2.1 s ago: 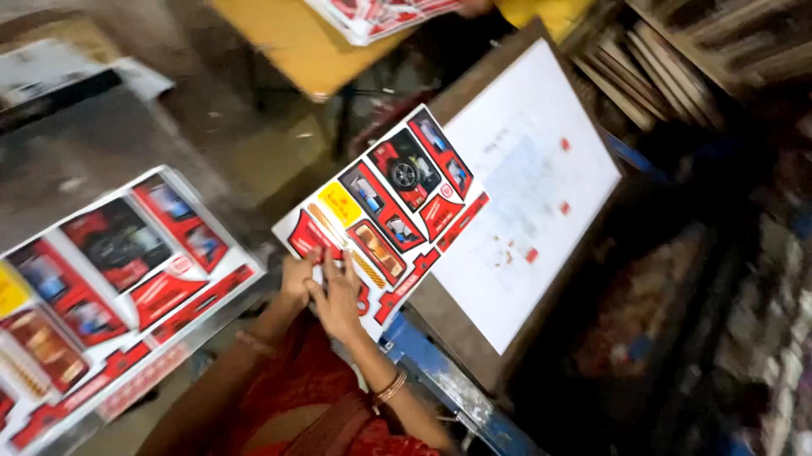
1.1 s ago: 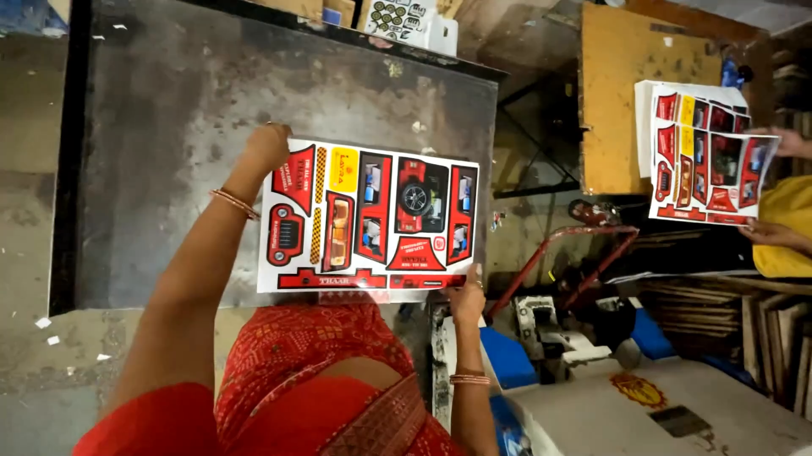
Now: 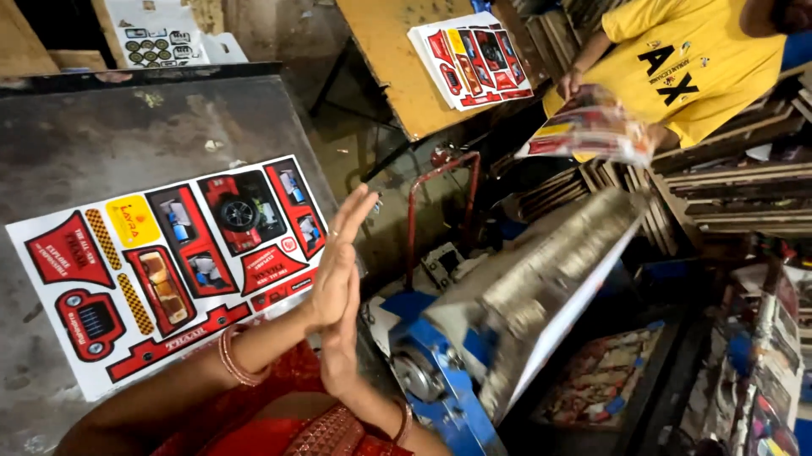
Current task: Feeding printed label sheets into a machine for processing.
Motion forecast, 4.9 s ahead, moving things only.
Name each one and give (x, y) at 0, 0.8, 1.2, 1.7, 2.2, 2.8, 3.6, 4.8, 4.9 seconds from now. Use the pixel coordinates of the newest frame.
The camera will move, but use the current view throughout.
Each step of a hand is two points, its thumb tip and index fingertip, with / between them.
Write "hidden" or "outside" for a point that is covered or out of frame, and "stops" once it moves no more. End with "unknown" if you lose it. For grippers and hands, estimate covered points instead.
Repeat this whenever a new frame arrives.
red car sticker sheet: hidden (606, 278) hidden hidden hidden (483, 252) (199, 265) (282, 230) (282, 230)
left hand: (347, 248)/(370, 198) (353, 260)/(348, 291) (402, 302)/(414, 329) (401, 411)/(403, 394) (467, 320)/(469, 314) (399, 277)/(396, 264) (41, 243)/(16, 214) (342, 263)/(340, 252) (361, 275)/(360, 264)
right hand: (338, 338)/(356, 267) (325, 315)/(331, 304) (318, 366)/(325, 341) (445, 355)/(399, 346) (583, 377)/(586, 370) (412, 291)/(432, 272) (322, 293)/(341, 245) (666, 394)/(653, 384) (618, 348)/(614, 342)

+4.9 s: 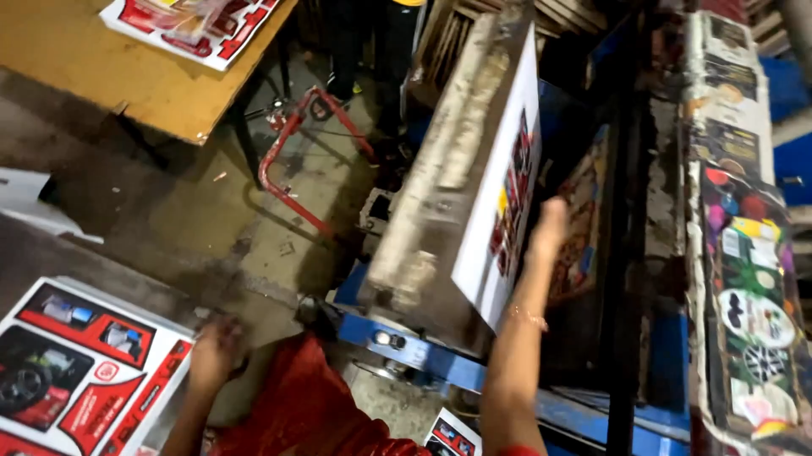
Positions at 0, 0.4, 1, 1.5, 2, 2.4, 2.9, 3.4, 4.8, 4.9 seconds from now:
red car sticker sheet: (513, 196) (278, 232) outside (42, 450) (18, 420) (18, 420) (18, 420) hidden hidden hidden
red car sticker sheet: hidden hidden (401, 212) hidden hidden hidden (244, 235) outside (37, 382) (37, 382)
left hand: (236, 330)/(232, 318) (235, 297)/(237, 293) outside outside (125, 371)/(114, 354) (226, 321)/(225, 310) (230, 297)/(229, 289) outside (212, 316)/(208, 302) (233, 315)/(234, 300)
right hand: (555, 203)/(552, 196) (249, 324)/(255, 287) (134, 421)/(113, 388) (202, 370)/(194, 313) (278, 353)/(279, 346) (588, 239)/(557, 230) (219, 345)/(231, 304) (104, 425)/(95, 399) (535, 272)/(508, 281) (567, 227)/(550, 224)

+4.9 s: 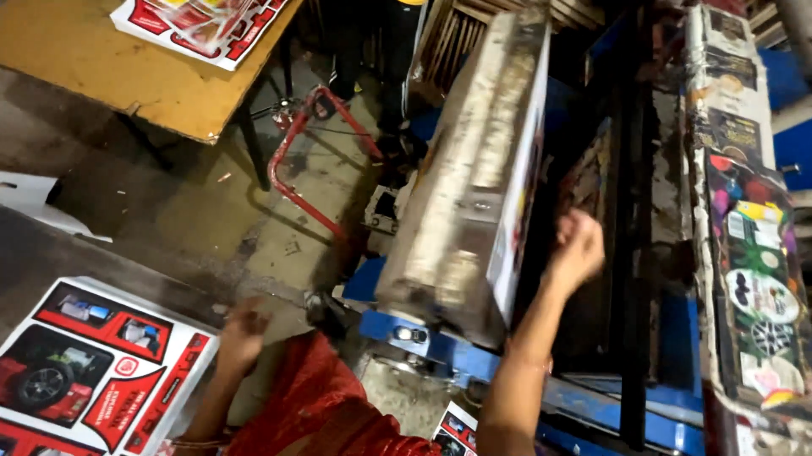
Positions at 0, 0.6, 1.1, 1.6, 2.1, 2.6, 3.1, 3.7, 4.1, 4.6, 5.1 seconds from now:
red car sticker sheet: hidden (234, 260) (72, 448) (120, 418) (74, 403) (74, 403) (74, 403) hidden hidden hidden hidden
red car sticker sheet: hidden (384, 162) (384, 162) (428, 165) (463, 168) (490, 169) (181, 265) outside (86, 441) (46, 421) (46, 421)
red car sticker sheet: hidden hidden hidden hidden hidden hidden (377, 163) hidden hidden hidden (473, 168)
left hand: (259, 313)/(259, 298) (168, 330)/(162, 342) outside outside (171, 353)/(149, 338) (273, 322)/(271, 306) (117, 353)/(124, 347) outside outside (136, 354)/(116, 337) (272, 315)/(268, 301)
right hand: (587, 218)/(570, 216) (216, 350)/(210, 320) (168, 422)/(140, 380) (225, 364)/(217, 312) (322, 323)/(321, 323) (489, 193)/(481, 198) (202, 362)/(196, 330) (166, 400)/(137, 340) (205, 374)/(194, 326) (318, 319)/(313, 317) (464, 194)/(472, 192)

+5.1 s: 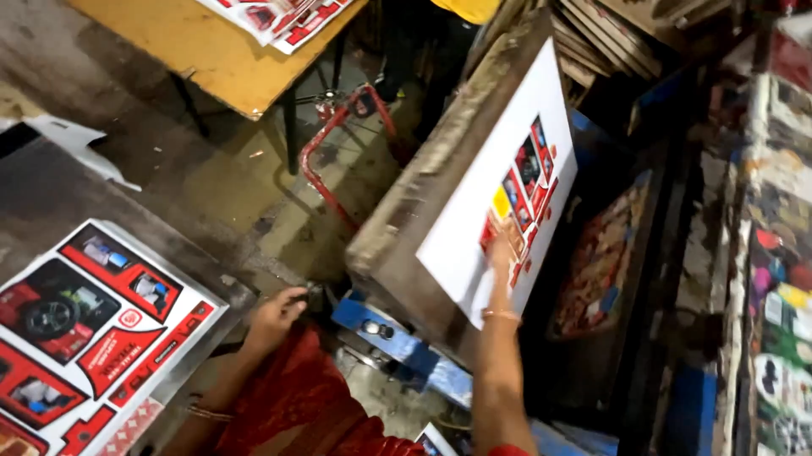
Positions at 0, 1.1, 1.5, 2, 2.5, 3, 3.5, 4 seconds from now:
red car sticker sheet: (520, 203) (22, 405) (51, 396) (18, 379) (18, 379) (18, 379) hidden hidden
red car sticker sheet: hidden hidden hidden hidden (510, 199) (217, 277) (44, 398) (69, 390)
left hand: (297, 304)/(295, 290) outside outside (169, 317)/(158, 303) (301, 301)/(300, 288) (127, 329)/(128, 323) outside outside
right hand: (504, 225)/(512, 224) (188, 355)/(173, 289) (225, 342)/(230, 294) (341, 313)/(338, 314) (486, 226)/(496, 221) (238, 323)/(234, 301) (172, 368)/(156, 312) (222, 339)/(221, 287)

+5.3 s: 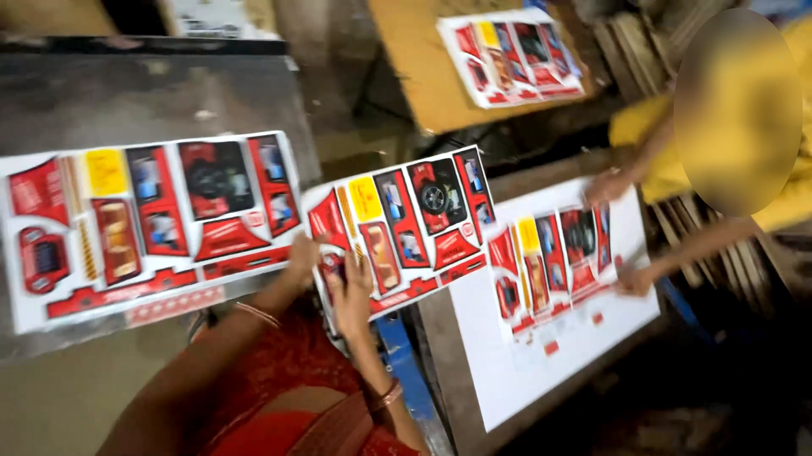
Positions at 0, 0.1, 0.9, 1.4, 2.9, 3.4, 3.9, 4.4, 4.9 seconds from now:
red car sticker sheet: (400, 234) (366, 226) (172, 240) (142, 223) hidden hidden hidden hidden hidden
red car sticker sheet: (553, 263) (553, 263) hidden hidden (148, 229) (171, 245) (159, 220) stops
red car sticker sheet: hidden hidden hidden hidden (542, 318) hidden hidden hidden (426, 240)
left hand: (323, 237)/(326, 242) (281, 226)/(291, 226) (69, 184)/(74, 177) (139, 191)/(124, 170) (42, 203)/(41, 202) (66, 187)/(73, 184) (137, 194)/(126, 183) (310, 250)/(311, 238) (355, 255)/(359, 251)
right hand: (337, 274)/(357, 252) (326, 272)/(340, 251) (285, 281)/(315, 236) (309, 291)/(326, 277) (222, 272)/(233, 251) (284, 283)/(313, 240) (310, 302)/(325, 282) outside/(656, 451) (343, 279)/(369, 263)

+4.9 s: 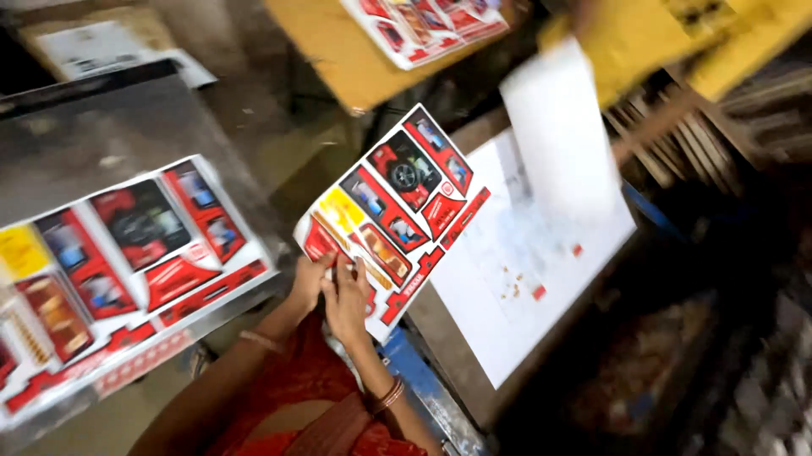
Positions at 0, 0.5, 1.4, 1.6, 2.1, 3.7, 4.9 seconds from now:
red car sticker sheet: (393, 218) (32, 295) (55, 296) (55, 295) (67, 284) (221, 249) (221, 249)
red car sticker sheet: hidden (510, 265) hidden hidden hidden hidden (462, 221)
left hand: (331, 253)/(335, 248) outside (8, 265)/outside (2, 266)/outside (11, 270)/outside (257, 264)/(264, 253) (322, 267)/(324, 257)
right hand: (322, 281)/(343, 257) (195, 299)/(199, 274) (256, 295)/(273, 247) (262, 293)/(277, 251) (267, 294)/(284, 263) (352, 415)/(352, 417) (361, 264)/(397, 246)

